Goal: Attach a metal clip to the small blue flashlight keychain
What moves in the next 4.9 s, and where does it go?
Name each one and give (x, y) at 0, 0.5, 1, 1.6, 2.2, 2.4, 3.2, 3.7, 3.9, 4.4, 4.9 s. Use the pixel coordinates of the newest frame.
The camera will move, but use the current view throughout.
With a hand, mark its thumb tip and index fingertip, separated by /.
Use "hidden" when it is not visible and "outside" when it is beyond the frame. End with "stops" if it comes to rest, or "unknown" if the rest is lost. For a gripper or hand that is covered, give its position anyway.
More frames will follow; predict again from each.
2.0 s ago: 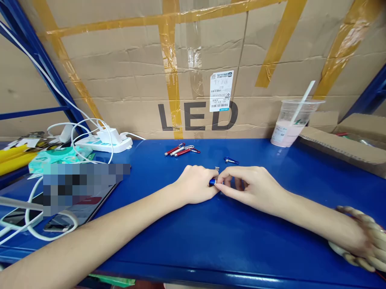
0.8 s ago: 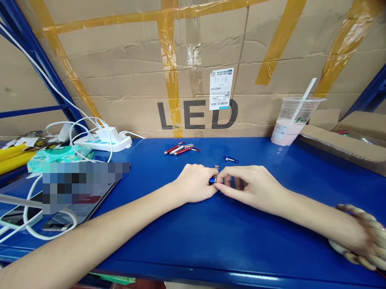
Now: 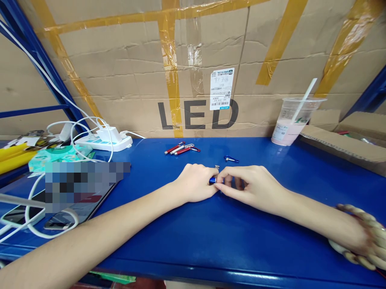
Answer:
left hand: (216, 183)/(216, 183) (218, 182)/(217, 182) (219, 180)/(215, 183) (226, 177)/(213, 183) (225, 179)/(211, 185) (225, 180)/(211, 185) (223, 180)/(210, 184) (224, 180)/(213, 184) (222, 180)/(212, 183) stops
right hand: (221, 185)/(219, 185) (221, 182)/(220, 181) (221, 181)/(222, 182) (235, 154)/(237, 149) (232, 163)/(224, 159) (232, 162)/(228, 164) (230, 164)/(222, 161) (225, 165)/(218, 167) (221, 175)/(216, 169) (224, 178)/(210, 166) (226, 169)/(219, 168)

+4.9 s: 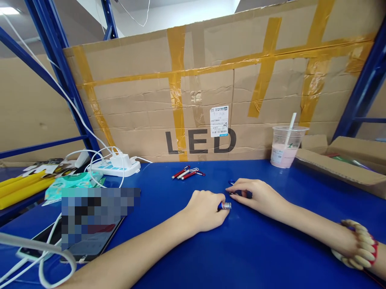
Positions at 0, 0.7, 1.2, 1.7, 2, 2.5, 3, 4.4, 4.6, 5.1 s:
small blue flashlight: (225, 206) (226, 208) (225, 208) (225, 208) (225, 209) (225, 208) (224, 204) (227, 192) (229, 197) (229, 198)
small metal clip piece: hidden hidden hidden hidden hidden hidden (228, 191) (231, 191) (235, 198) (233, 199)
left hand: (228, 205)/(221, 210) (227, 208)/(221, 210) (227, 209)/(221, 210) (227, 209)/(221, 211) (227, 209)/(220, 211) (227, 208)/(221, 210) (227, 202)/(220, 210) (229, 194)/(229, 197) (232, 199)/(233, 203) (233, 201)/(232, 206)
right hand: (233, 194)/(226, 194) (231, 195)/(227, 196) (232, 195)/(227, 196) (232, 195)/(226, 193) (232, 196)/(226, 194) (231, 194)/(226, 194) (232, 190)/(229, 191) (234, 193)/(233, 194) (234, 199)/(239, 201) (232, 200)/(238, 213)

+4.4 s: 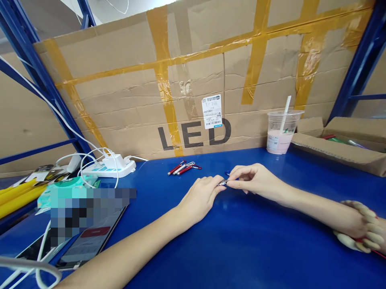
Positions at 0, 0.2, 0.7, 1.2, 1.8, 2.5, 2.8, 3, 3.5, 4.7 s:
small blue flashlight: (222, 184) (224, 189) (224, 190) (224, 186) (222, 185) (225, 192) (224, 190) (224, 190) (223, 188) (219, 185)
small metal clip piece: (226, 183) (230, 189) (229, 190) (227, 187) (226, 184) (230, 192) (229, 190) (229, 190) (228, 187) (223, 180)
left hand: (224, 186)/(225, 188) (228, 190)/(229, 194) (228, 193)/(228, 198) (224, 189)/(229, 188) (224, 186)/(229, 187) (228, 195)/(233, 198) (227, 193)/(232, 193) (225, 192)/(231, 193) (226, 190)/(229, 190) (227, 190)/(220, 190)
right hand: (229, 185)/(229, 185) (229, 190)/(234, 191) (227, 192)/(234, 204) (226, 186)/(228, 197) (233, 185)/(228, 183) (234, 191)/(233, 193) (230, 190)/(233, 193) (229, 190)/(231, 190) (227, 185)/(233, 189) (226, 180)/(222, 179)

